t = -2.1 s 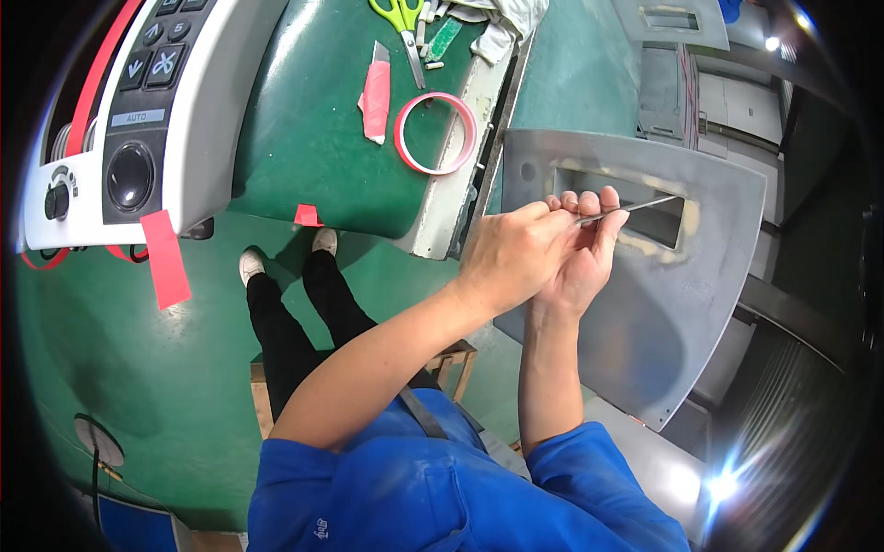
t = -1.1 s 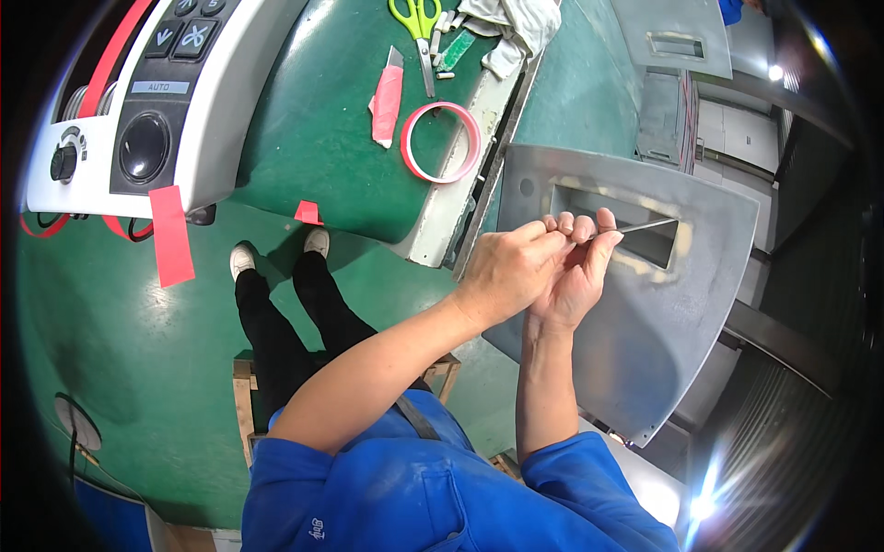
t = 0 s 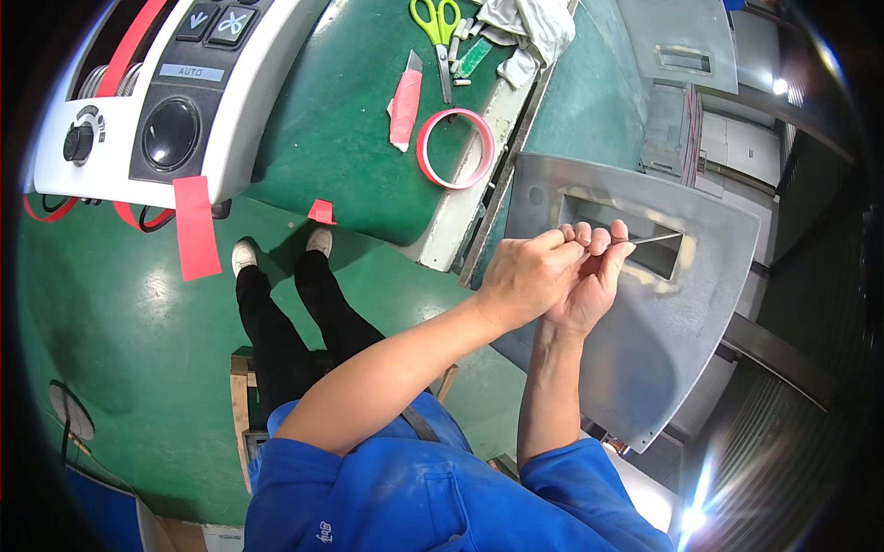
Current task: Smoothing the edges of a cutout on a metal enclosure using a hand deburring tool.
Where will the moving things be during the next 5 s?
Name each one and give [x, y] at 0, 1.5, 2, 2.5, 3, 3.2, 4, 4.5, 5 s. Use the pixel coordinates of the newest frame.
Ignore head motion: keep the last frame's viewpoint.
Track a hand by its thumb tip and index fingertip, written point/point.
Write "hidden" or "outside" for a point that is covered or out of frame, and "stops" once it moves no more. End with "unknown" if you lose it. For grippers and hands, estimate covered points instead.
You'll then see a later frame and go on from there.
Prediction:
metal file with red handle: [619, 244] [595, 245] [611, 246] [618, 239] stops
left hand: [574, 258]/[570, 254] [574, 259]/[569, 247] [580, 260]/[586, 250] [571, 255]/[576, 242] [566, 253]/[578, 242] stops
right hand: [633, 250]/[617, 226] [622, 233]/[608, 213] [647, 244]/[638, 221] [645, 237]/[633, 232] stops

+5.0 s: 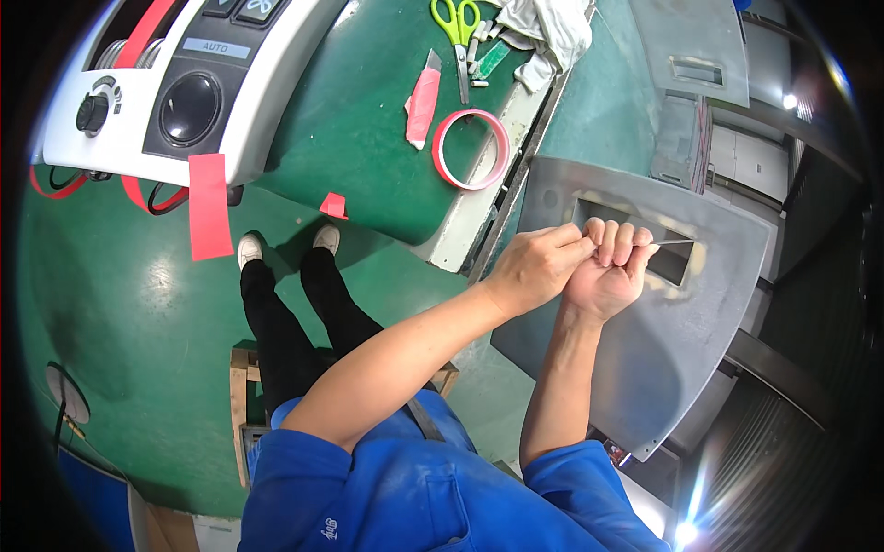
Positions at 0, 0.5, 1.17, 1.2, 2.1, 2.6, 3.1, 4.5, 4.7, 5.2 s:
metal file with red handle: [635, 246] [636, 246] [637, 246] [636, 245] [637, 245] [635, 245] [417, 75] [378, 37] [374, 38] [386, 45]
blade wrapped in red tape: [423, 101] [423, 101] [423, 101] [423, 101] [423, 101] [423, 101] [423, 101] [419, 62] [594, 166] [653, 235]
left hand: [576, 254]/[587, 248] [576, 255]/[587, 248] [578, 255]/[590, 246] [578, 254]/[590, 245] [573, 259]/[586, 249] [575, 255]/[587, 244] [394, 124]/[393, 98] [364, 77]/[366, 51] [358, 76]/[361, 50] [369, 80]/[372, 54]
right hand: [659, 243]/[642, 245] [656, 244]/[641, 246] [653, 244]/[637, 245] [655, 243]/[639, 245] [654, 247]/[637, 248] [658, 247]/[640, 242] [519, 132]/[523, 119] [417, 82]/[431, 57] [608, 165]/[596, 137] [663, 237]/[661, 233]

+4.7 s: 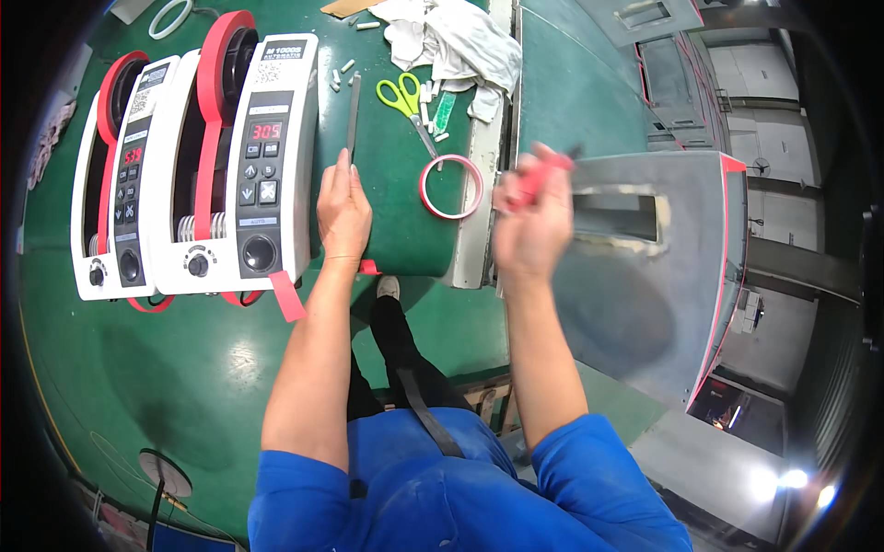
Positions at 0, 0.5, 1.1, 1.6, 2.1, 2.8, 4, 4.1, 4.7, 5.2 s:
metal file with red handle: [351, 138] [362, 140] [367, 142] [363, 139] [367, 141] [369, 141] [371, 141] [368, 140] [371, 144] [379, 145]
blade wrapped in red tape: [541, 174] [626, 206] [648, 198] [643, 194] [647, 200] [645, 195] [650, 199] [633, 195] [653, 200] [645, 210]
left hand: [352, 170]/[346, 149] [360, 170]/[355, 150] [364, 170]/[358, 150] [364, 173]/[358, 152] [365, 173]/[359, 152] [365, 173]/[360, 152] [368, 172]/[364, 152] stops
right hand: [551, 169]/[534, 151] [636, 204]/[627, 203] [647, 191]/[642, 206] [650, 195]/[642, 205] [649, 197]/[642, 200] [647, 192]/[640, 201] [654, 196]/[647, 211] [651, 195]/[647, 211] [654, 194]/[648, 207] [649, 200]/[642, 208]

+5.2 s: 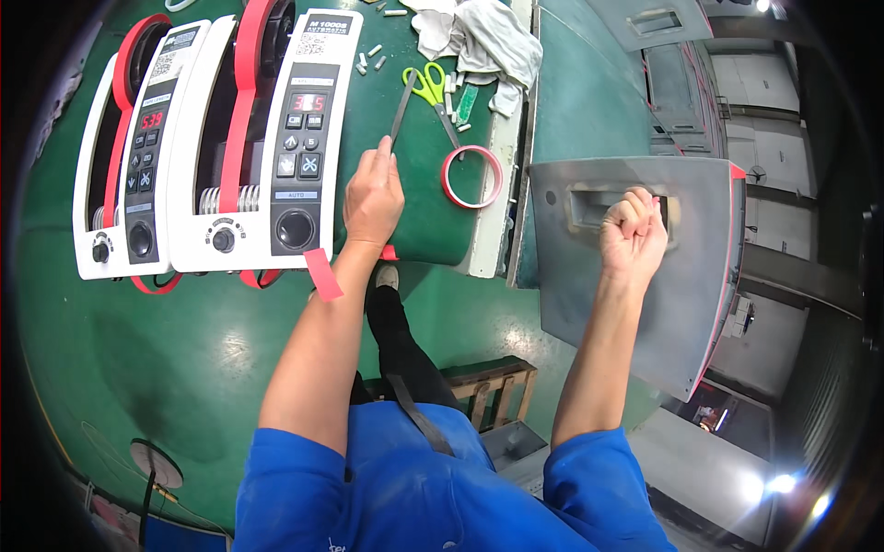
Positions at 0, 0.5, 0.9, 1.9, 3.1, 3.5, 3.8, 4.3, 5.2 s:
blade wrapped in red tape: [653, 201] [658, 193] [660, 194] [656, 199] [654, 190] [655, 187] [620, 212] [644, 197] [649, 194]
right hand: [657, 192]/[651, 200] [660, 185]/[657, 197] [662, 186]/[657, 199] [663, 200]/[654, 207] [658, 187]/[657, 190] [654, 183]/[656, 191] [635, 201]/[625, 199] [658, 192]/[654, 202] [658, 184]/[659, 204]

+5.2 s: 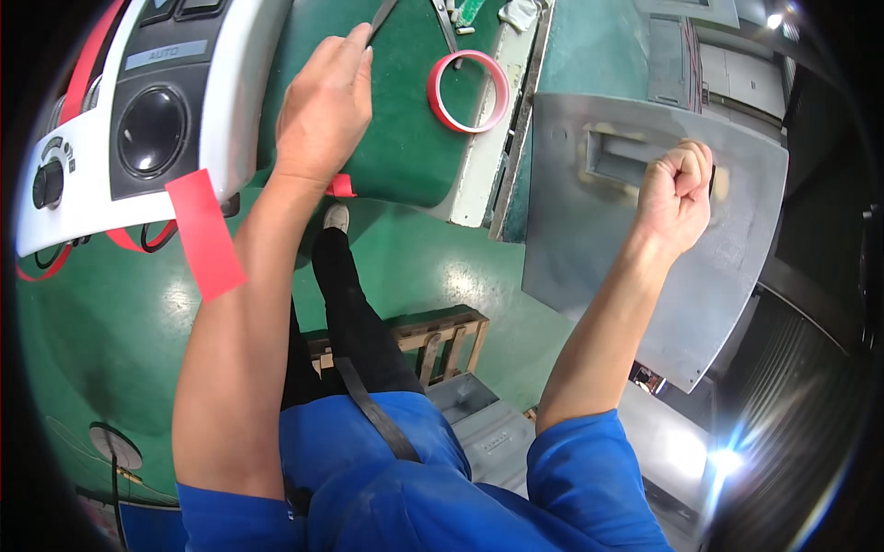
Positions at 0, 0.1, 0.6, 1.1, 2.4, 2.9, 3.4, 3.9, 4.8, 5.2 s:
metal file with red handle: [380, 18] [385, 16] [362, 24] hidden [632, 79] [657, 102] [654, 108] [651, 106] [630, 102] [571, 144]
blade wrapped in red tape: [710, 168] [692, 156] [570, 95] hidden [376, 16] stops
left hand: [370, 57]/[369, 33] [371, 55]/[371, 31] [362, 45]/[362, 20] [328, 32]/[327, 7] [664, 162]/[663, 160] [677, 172]/[675, 167] [679, 176]/[677, 170] [679, 175]/[675, 170] [672, 167]/[664, 164] [635, 177]/[633, 175]
right hand: [708, 158]/[709, 182] [711, 157]/[714, 180] [591, 87]/[584, 98] [773, 191]/[791, 171] [768, 228]/[770, 200] [767, 227]/[765, 203] [764, 224]/[763, 198] stops

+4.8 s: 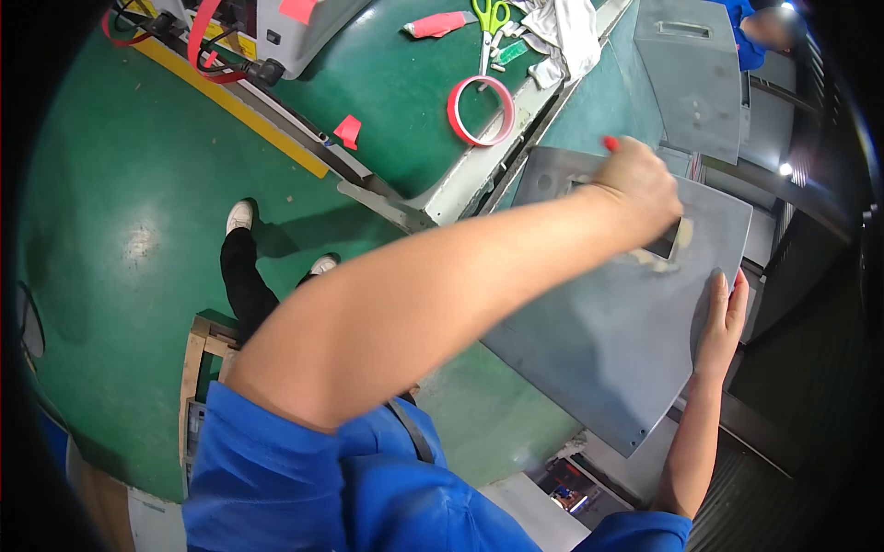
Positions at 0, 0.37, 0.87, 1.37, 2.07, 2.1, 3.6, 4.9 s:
metal file with red handle: [613, 146] [555, 175] [584, 156] [585, 141] [594, 128] [601, 131] [620, 147] [643, 158]
left hand: [640, 209]/[633, 207] [605, 214]/[603, 215] [636, 204]/[630, 205] [634, 195]/[630, 197] [651, 196]/[646, 197] [651, 199]/[646, 200] [652, 213]/[648, 215] [674, 218]/[668, 216]

